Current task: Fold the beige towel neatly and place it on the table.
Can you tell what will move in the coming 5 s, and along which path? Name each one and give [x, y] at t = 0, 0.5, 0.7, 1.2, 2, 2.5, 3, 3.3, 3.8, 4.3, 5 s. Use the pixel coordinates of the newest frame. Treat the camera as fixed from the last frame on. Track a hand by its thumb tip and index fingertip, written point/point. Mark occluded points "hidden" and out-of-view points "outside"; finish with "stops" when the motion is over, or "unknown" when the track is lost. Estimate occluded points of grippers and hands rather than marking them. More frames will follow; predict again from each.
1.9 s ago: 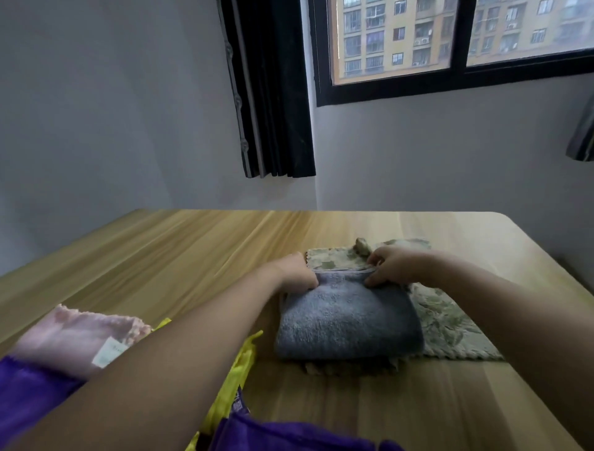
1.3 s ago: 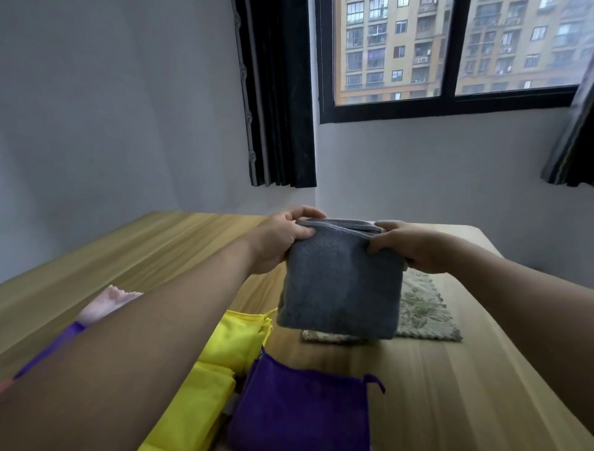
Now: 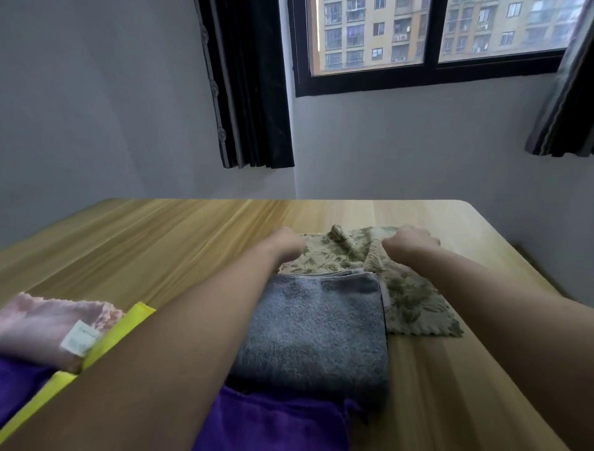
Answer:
beige floral towel: [385, 270] [372, 260] [362, 245] [316, 109] hidden hidden hidden hidden hidden hidden hidden
left hand: [289, 246]/[293, 252] [300, 236]/[299, 245] [287, 200]/[285, 199] [237, 104]/[252, 103] [251, 135]/[275, 118] [381, 167]/[378, 170] [379, 162]/[374, 173] [377, 163]/[368, 174] [370, 159]/[360, 171] [372, 208]/[380, 220] [331, 178]/[332, 199]
right hand: [393, 243]/[402, 243] [375, 228]/[387, 237] [386, 207]/[386, 210] [376, 77]/[367, 64] [370, 91]/[345, 94] [422, 183]/[429, 166] [421, 173]/[413, 171] [402, 172]/[394, 170] [371, 189]/[377, 183] [423, 179]/[428, 177] [433, 167]/[429, 155]

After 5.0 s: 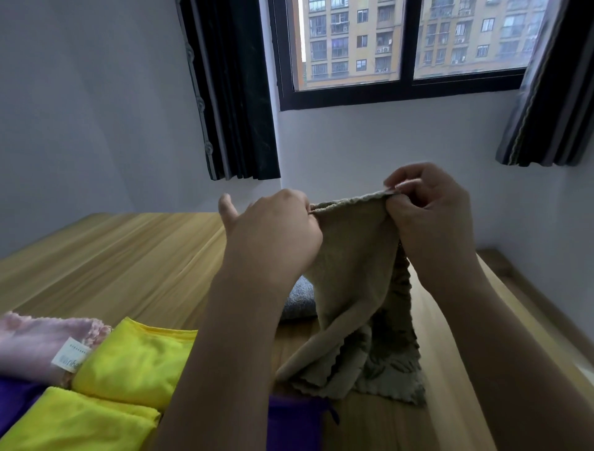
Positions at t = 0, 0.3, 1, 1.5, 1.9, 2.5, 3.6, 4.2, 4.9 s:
beige floral towel: [357, 293] [351, 288] [345, 281] [347, 274] [349, 259] [374, 234] outside [429, 373] [388, 315]
left hand: [302, 201]/[304, 219] [302, 199]/[297, 209] [318, 188]/[305, 213] [296, 189]/[296, 203] [299, 159]/[298, 158] outside outside [361, 324]/[357, 323] [342, 272]/[349, 271]
right hand: [390, 190]/[385, 181] [388, 193]/[383, 192] [389, 196]/[383, 203] [395, 175]/[399, 174] [419, 144]/[406, 142] outside outside/[534, 440] [470, 345]/[468, 343] [425, 288]/[403, 269]

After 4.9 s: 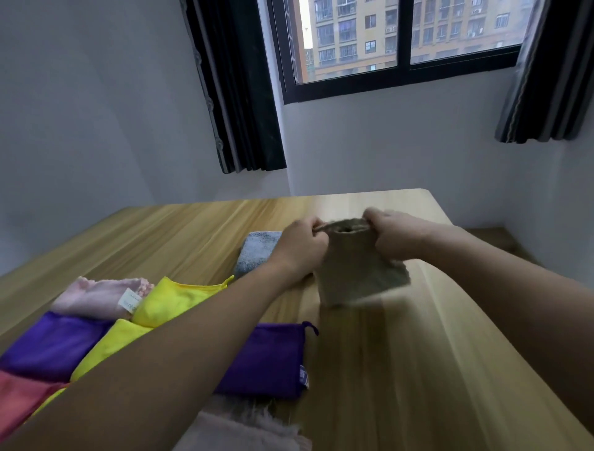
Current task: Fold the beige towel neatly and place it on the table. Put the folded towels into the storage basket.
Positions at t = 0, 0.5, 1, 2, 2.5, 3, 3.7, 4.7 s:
beige floral towel: [357, 263] [339, 307] [352, 302] [328, 313] [323, 305] [354, 261] [506, 167] [414, 124]
purple towel with loop: [263, 361] [263, 361] [263, 361] [256, 360] [260, 360] [281, 323] [400, 232] [380, 141]
left hand: [321, 232]/[327, 232] [300, 309]/[312, 309] [316, 280]/[316, 283] [257, 364]/[264, 323] [264, 356]/[269, 330] [286, 265]/[274, 278] [379, 195]/[399, 191] [366, 113]/[375, 122]
right hand: [385, 242]/[370, 230] [379, 322]/[380, 316] [385, 292]/[394, 312] [334, 297]/[339, 293] [298, 299]/[319, 302] [349, 242]/[352, 261] [488, 120]/[475, 171] [410, 112]/[408, 123]

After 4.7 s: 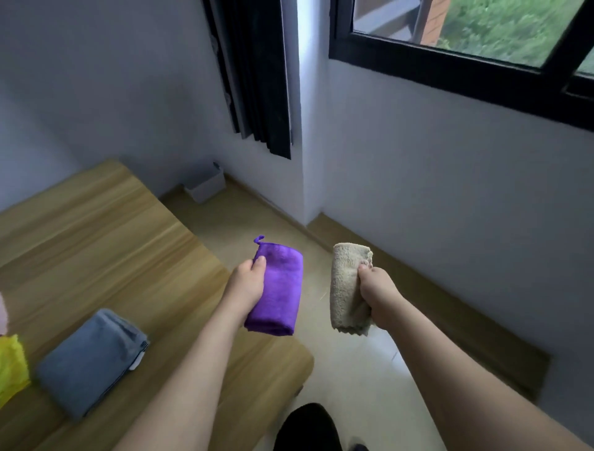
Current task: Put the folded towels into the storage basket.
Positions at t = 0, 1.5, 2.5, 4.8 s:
beige floral towel: [350, 288] [196, 107] [206, 159] [208, 188]
purple towel with loop: [277, 288] [180, 133] [198, 167] [211, 178]
left hand: [260, 255]/[263, 275] [168, 125]/[171, 127] [191, 165]/[193, 165] [195, 185]/[196, 188]
right hand: [362, 264]/[351, 274] [193, 99]/[200, 109] [209, 156]/[210, 158] [211, 183]/[211, 184]

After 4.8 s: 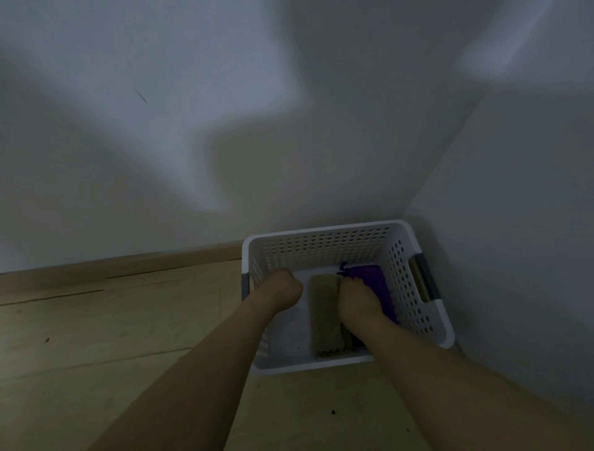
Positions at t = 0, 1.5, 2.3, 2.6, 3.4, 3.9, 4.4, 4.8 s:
beige floral towel: [329, 314] [321, 329] stops

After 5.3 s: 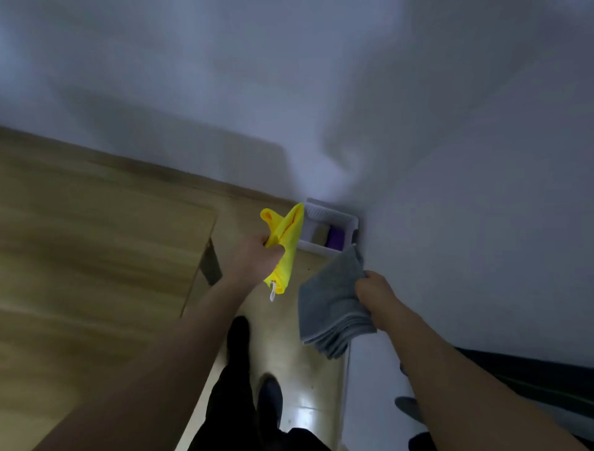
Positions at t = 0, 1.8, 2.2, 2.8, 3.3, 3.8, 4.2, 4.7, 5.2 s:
gray towel: [334, 302] [344, 231] [341, 227] [333, 228] [332, 234] stops
yellow towel: [283, 244] hidden [306, 229] stops
right hand: [355, 285]/[351, 276] [357, 221]/[355, 222] [352, 226]/[353, 224] [344, 232]/[342, 232] [340, 230]/[344, 231] [331, 247]/[343, 236] unknown

